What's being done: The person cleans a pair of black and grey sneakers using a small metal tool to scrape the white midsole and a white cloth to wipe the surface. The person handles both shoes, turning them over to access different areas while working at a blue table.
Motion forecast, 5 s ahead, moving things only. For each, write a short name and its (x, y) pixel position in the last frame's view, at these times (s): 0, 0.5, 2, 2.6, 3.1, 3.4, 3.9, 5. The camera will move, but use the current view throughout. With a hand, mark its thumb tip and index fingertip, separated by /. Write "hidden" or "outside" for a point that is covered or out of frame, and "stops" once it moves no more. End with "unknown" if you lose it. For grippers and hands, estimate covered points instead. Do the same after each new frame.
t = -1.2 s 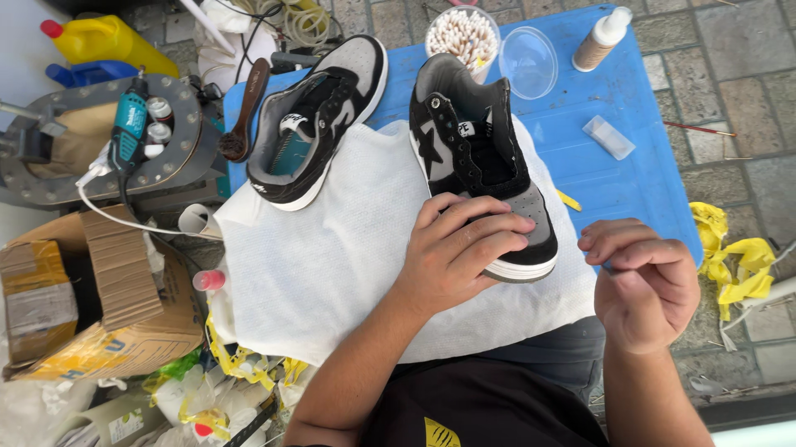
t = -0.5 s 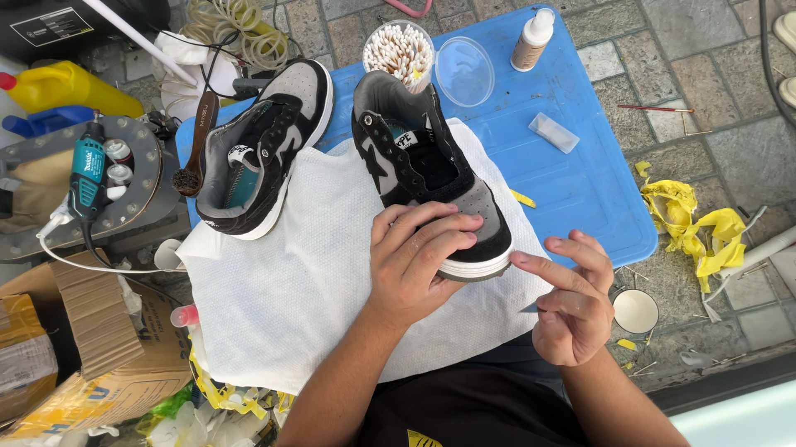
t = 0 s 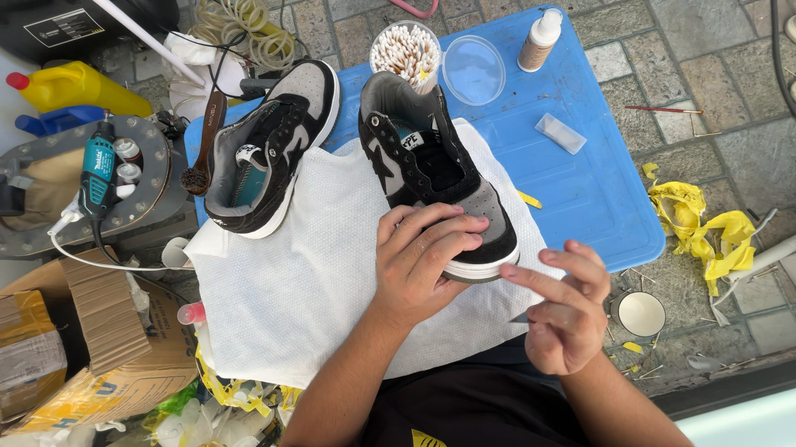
black and grey sneaker: (438, 174) (439, 174) (407, 192) (407, 192) (407, 192) (407, 192) (407, 194) (446, 190)
small metal blade: (521, 318) (540, 308) (461, 287) (458, 287) (457, 289) (457, 289) (461, 290) (583, 236)
left hand: (505, 266)/(477, 239) (507, 260)/(485, 244) (454, 283)/(431, 265) (454, 283)/(430, 265) (455, 285)/(429, 266) (455, 285)/(430, 265) (454, 284)/(427, 265) (500, 273)/(504, 263)
right hand: (541, 310)/(539, 307) (557, 303)/(561, 294) (469, 289)/(469, 274) (467, 290)/(468, 277) (464, 291)/(468, 283) (465, 292)/(468, 283) (470, 292)/(472, 284) (585, 247)/(581, 240)

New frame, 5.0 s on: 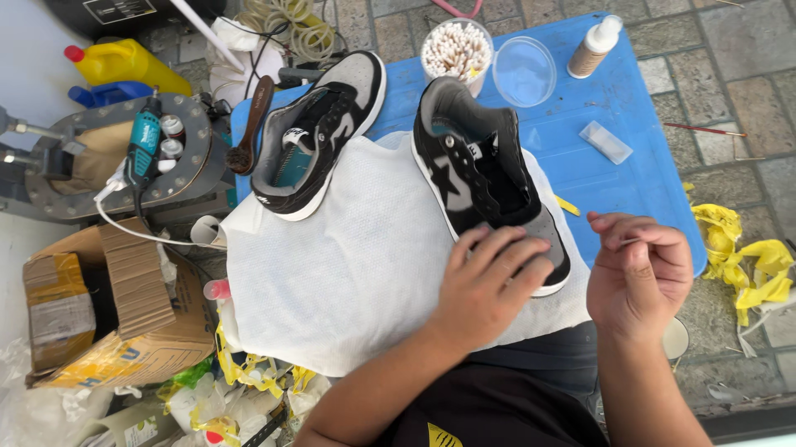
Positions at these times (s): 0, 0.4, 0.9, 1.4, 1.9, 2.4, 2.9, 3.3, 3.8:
black and grey sneaker: (489, 184) (480, 204) (490, 204) (440, 179) (431, 182) (419, 187) (422, 182) (402, 178) (416, 176)
small metal blade: (628, 241) (613, 225) (622, 217) hidden hidden hidden (451, 240) (381, 217) (369, 220)
white cloth: (386, 258) (386, 258) (386, 258) (386, 280) (394, 290) (399, 284) (376, 284) stops
thin yellow tool: (568, 207) (568, 207) (568, 207) (568, 207) (568, 207) (556, 184) stops
left hand: (537, 272)/(543, 262) (543, 335)/(581, 282) (453, 202)/(455, 179) (440, 186)/(408, 156) (407, 171)/(379, 162) (395, 188)/(370, 179) (395, 189)/(380, 176) (362, 208)/(358, 180) (380, 270)/(371, 210)
right hand: (629, 253)/(626, 245) (621, 232)/(619, 229) (639, 224)/(633, 224) (552, 346)/(556, 337) (497, 281)/(488, 261) (545, 238)/(539, 208) (467, 243)/(462, 228) (396, 218)/(386, 205) (385, 219)/(374, 205)

